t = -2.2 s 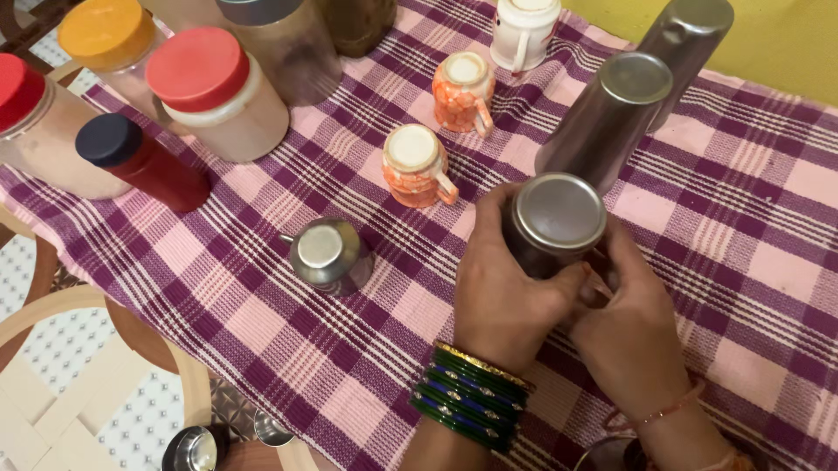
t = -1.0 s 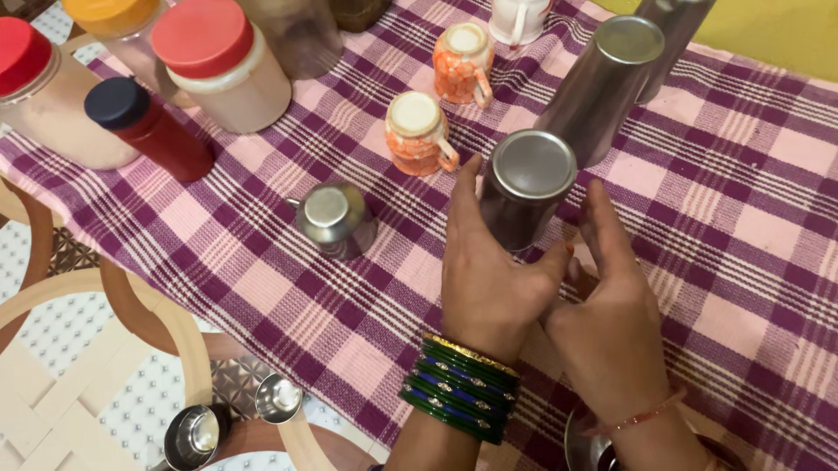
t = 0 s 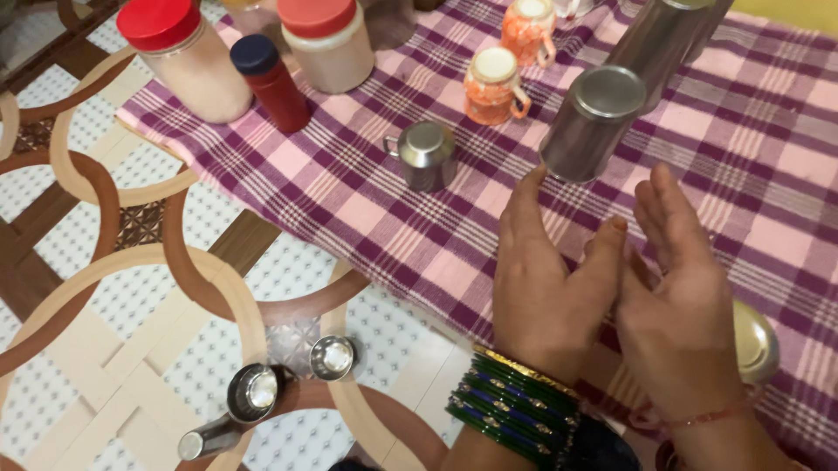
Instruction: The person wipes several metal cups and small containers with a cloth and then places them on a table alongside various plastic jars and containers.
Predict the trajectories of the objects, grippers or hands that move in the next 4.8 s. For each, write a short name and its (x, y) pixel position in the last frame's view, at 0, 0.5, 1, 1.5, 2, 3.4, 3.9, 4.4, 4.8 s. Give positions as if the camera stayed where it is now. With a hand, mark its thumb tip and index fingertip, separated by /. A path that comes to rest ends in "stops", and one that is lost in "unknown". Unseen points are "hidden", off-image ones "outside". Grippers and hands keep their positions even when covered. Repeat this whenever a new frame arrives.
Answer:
tapered steel tumbler: hidden outside outside outside outside outside outside (665, 464) (519, 425)
left hand: (622, 219)/(533, 164) (699, 257)/(594, 198) outside/(807, 233) outside outside outside outside outside/(606, 385) (461, 448)/(478, 363)
right hand: (606, 246)/(663, 168) (684, 282)/(747, 196) outside outside outside outside outside outside/(655, 406) outside/(493, 372)

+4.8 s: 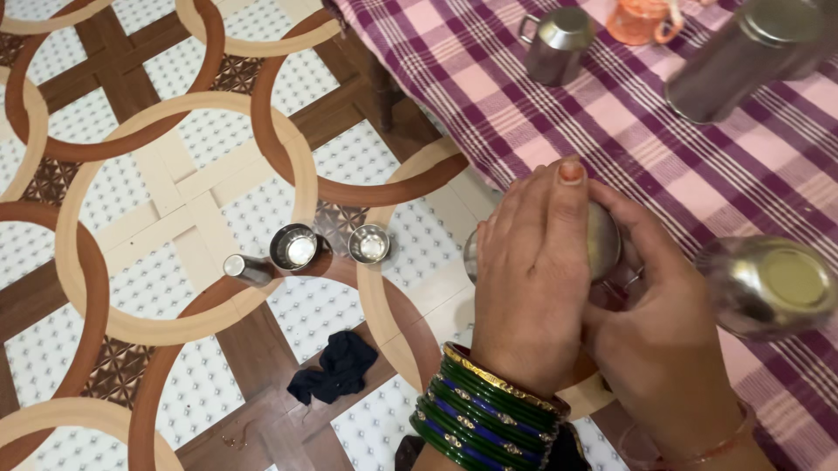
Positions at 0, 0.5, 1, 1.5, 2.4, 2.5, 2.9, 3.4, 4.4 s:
tapered steel tumbler: (576, 245) (455, 203) (346, 212) (304, 263) (313, 340) (309, 351) (300, 386) (299, 398) (314, 394)
dark navy cloth: (334, 368) (334, 368) (334, 368) (334, 368) (334, 368) (334, 368) (334, 368) (348, 333) (331, 352)
left hand: (563, 174)/(570, 170) (422, 167)/(429, 155) (316, 188)/(331, 183) (271, 232)/(295, 240) (306, 327)/(285, 335) (305, 339)/(280, 351) (301, 377)/(271, 394) (306, 390)/(270, 414) (317, 390)/(290, 395)
right hand: (552, 294)/(579, 182) (439, 236)/(472, 158) (343, 247)/(361, 172) (301, 308)/(294, 248) (329, 355)/(320, 328) (338, 348)/(333, 323) (346, 364)/(335, 335) (352, 376)/(320, 351) (323, 371)/(309, 353)

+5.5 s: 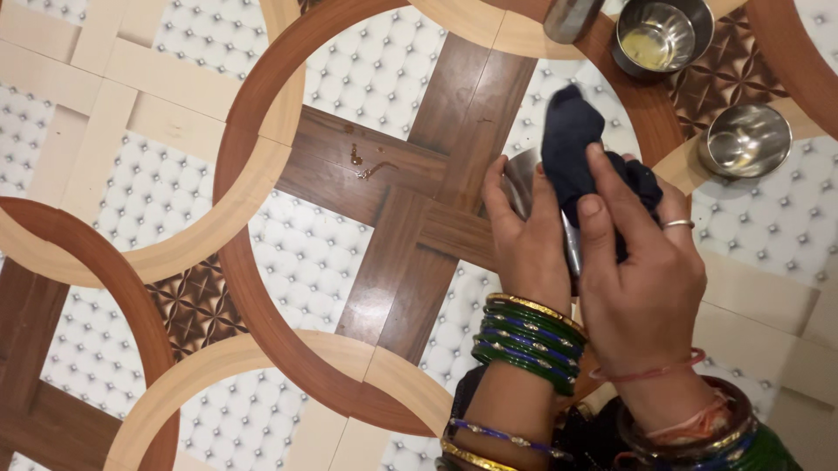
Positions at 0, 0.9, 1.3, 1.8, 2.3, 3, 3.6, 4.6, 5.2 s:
tapered steel tumbler: (543, 207) (562, 211) (584, 214) (579, 204) (581, 201) (598, 209) (606, 216) (603, 210) (600, 208)
dark navy cloth: (585, 160) (599, 165) (626, 179) (627, 170) (628, 139) (643, 152) (658, 230) (646, 174) (654, 221)
left hand: (541, 165)/(506, 152) (555, 156)/(511, 155) (540, 168)/(503, 151) (556, 134)/(514, 154) (573, 147)/(510, 156) (545, 156)/(514, 156) (593, 151)/(527, 181) (587, 144)/(533, 162) (566, 144)/(536, 163)
right hand: (587, 203)/(595, 158) (623, 180)/(632, 140) (643, 175)/(625, 157) (646, 165)/(620, 147) (644, 172)/(658, 129) (652, 163)/(646, 141) (650, 185)/(610, 194) (652, 168)/(621, 158) (646, 189)/(609, 190)

